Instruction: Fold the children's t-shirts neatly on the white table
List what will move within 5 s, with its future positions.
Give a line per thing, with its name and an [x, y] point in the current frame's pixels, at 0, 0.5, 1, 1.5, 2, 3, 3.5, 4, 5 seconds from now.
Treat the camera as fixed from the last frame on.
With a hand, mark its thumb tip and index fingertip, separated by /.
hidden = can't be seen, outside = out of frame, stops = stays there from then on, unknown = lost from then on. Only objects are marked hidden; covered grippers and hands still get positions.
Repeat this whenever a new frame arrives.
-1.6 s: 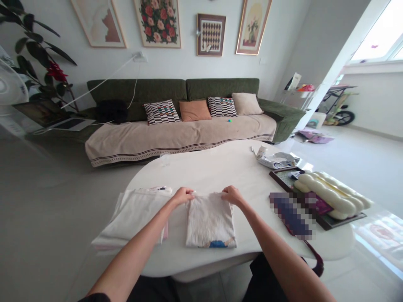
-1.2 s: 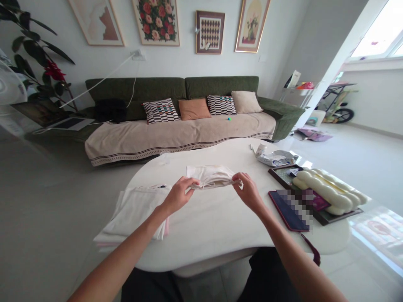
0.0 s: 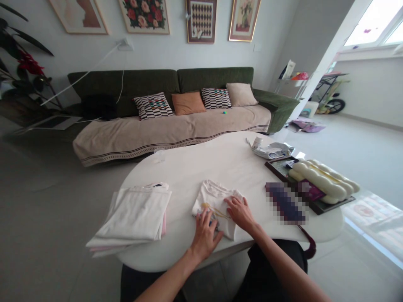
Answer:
white t-shirt with cartoon print: [219, 208] [221, 208] [222, 208] [222, 208] [222, 208] [235, 173] [243, 159] stops
white number 7 jersey with navy trim: [135, 214] [135, 214] [135, 214] [135, 214] [135, 214] [135, 214] [135, 214] [135, 214] [148, 217]
left hand: [223, 234]/[220, 225] [209, 220]/[210, 206] [196, 215]/[198, 203] [195, 215]/[197, 204] [195, 214]/[197, 203] [194, 213]/[197, 201] [194, 213]/[197, 201] [196, 216]/[197, 204] [167, 189]/[170, 189]
right hand: [231, 209]/[225, 201] [218, 214]/[221, 200] [204, 216]/[213, 202] [208, 188]/[207, 188] [205, 188]/[204, 185] [223, 177]/[228, 169] [232, 162]/[235, 156] [209, 197]/[210, 191] [181, 206]/[178, 190]

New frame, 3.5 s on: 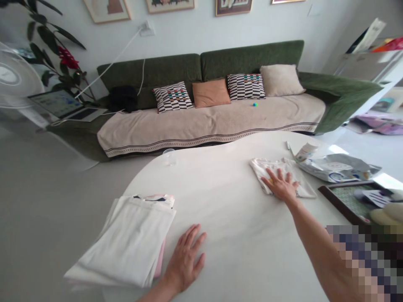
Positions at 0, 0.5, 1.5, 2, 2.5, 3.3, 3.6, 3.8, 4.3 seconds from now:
white number 7 jersey with navy trim: [129, 240] [129, 240] [126, 273] [209, 265] hidden outside hidden outside [244, 194]
left hand: [201, 255]/[207, 236] [202, 263]/[206, 242] [159, 232]/[166, 228] [227, 256]/[218, 248] [171, 264]/[160, 237] [125, 274]/[144, 260] outside/[87, 285] [120, 227]/[126, 217] [97, 212]/[122, 195]
right hand: [264, 179]/[269, 169] [226, 232]/[227, 219] [178, 260]/[177, 231] [263, 253]/[258, 249] unknown

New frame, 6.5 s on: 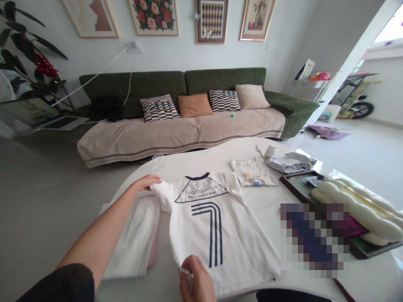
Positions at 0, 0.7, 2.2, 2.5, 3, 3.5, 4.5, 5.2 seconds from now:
white number 7 jersey with navy trim: [213, 222] [219, 229] [210, 227] [208, 225] [206, 230] [206, 230] [206, 230] [204, 240]
left hand: [163, 182]/[161, 182] [195, 182]/[196, 177] [195, 185]/[194, 181] [193, 192]/[194, 182] [219, 201]/[217, 189] [230, 195]/[227, 183] outside outside
right hand: [186, 276]/[182, 273] [216, 269]/[212, 258] [234, 276]/[223, 263] [229, 282]/[219, 270] [218, 239]/[219, 217] [220, 227]/[223, 209] outside outside

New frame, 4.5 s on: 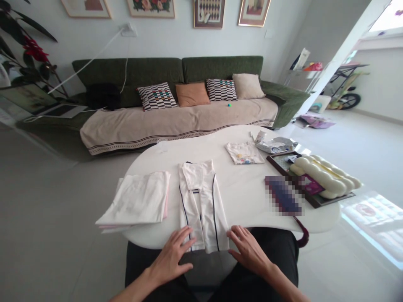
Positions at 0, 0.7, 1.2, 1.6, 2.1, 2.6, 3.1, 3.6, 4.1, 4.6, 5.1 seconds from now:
white number 7 jersey with navy trim: [201, 204] [204, 206] [204, 221] [202, 193] [203, 191] [201, 192] [200, 199] [209, 184] [211, 191] [206, 195] [213, 196]
left hand: [189, 262]/[198, 240] [180, 247]/[195, 240] [174, 266]/[195, 258] [189, 177]/[191, 176] [188, 173]/[186, 167] [194, 178]/[195, 172] [189, 179]/[188, 174] [190, 203]/[197, 197] [196, 184]/[199, 178] [217, 214]/[213, 208] [207, 203]/[205, 190]
right hand: [233, 248]/[227, 239] [238, 247]/[229, 238] [235, 260]/[225, 257] [214, 175]/[213, 175] [217, 177]/[219, 169] [210, 181]/[208, 173] [213, 177]/[215, 176] [236, 196]/[227, 190] [191, 221]/[190, 209] [224, 192]/[222, 188] [223, 198]/[225, 186]

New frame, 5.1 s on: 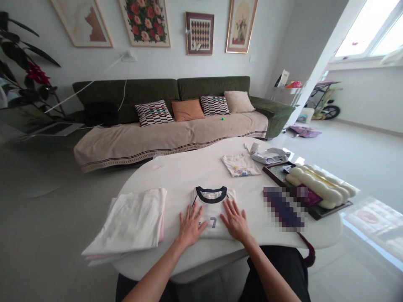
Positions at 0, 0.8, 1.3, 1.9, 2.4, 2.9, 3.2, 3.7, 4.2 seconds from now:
white number 7 jersey with navy trim: [212, 213] [215, 215] [235, 196] [240, 165] stops
plain white t-shirt: [131, 221] [131, 221] [131, 221] [131, 221] [131, 221] [131, 221] [135, 223] [162, 239] [193, 258]
left hand: [207, 221]/[203, 207] [203, 212]/[201, 209] [220, 190]/[217, 182] [233, 170]/[226, 164] [180, 200]/[182, 191] [143, 201]/[147, 193] [146, 208]/[151, 206] [157, 273]/[154, 280] [129, 214]/[131, 220]
right hand: [223, 214]/[224, 201] [233, 213]/[234, 215] [251, 188]/[248, 184] [242, 169]/[242, 162] [233, 183]/[233, 178] [216, 225]/[214, 213] [212, 226]/[208, 211] [214, 265]/[194, 257] [268, 223]/[267, 217]

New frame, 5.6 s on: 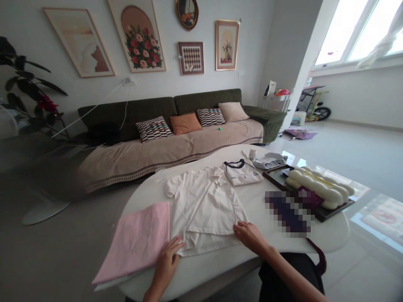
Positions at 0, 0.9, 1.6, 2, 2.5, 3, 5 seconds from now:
plain white t-shirt: [203, 208] [209, 209] [213, 222] [212, 214] [219, 215] hidden [215, 228]
left hand: [174, 257]/[187, 245] [170, 255]/[185, 246] [198, 219]/[196, 207] [197, 218]/[196, 206] [197, 218]/[196, 206] [198, 218]/[196, 205] [160, 190]/[161, 192]
right hand: [238, 231]/[236, 234] [276, 230]/[273, 228] [232, 198]/[231, 202] [222, 181]/[220, 180] [237, 169]/[240, 170] unknown

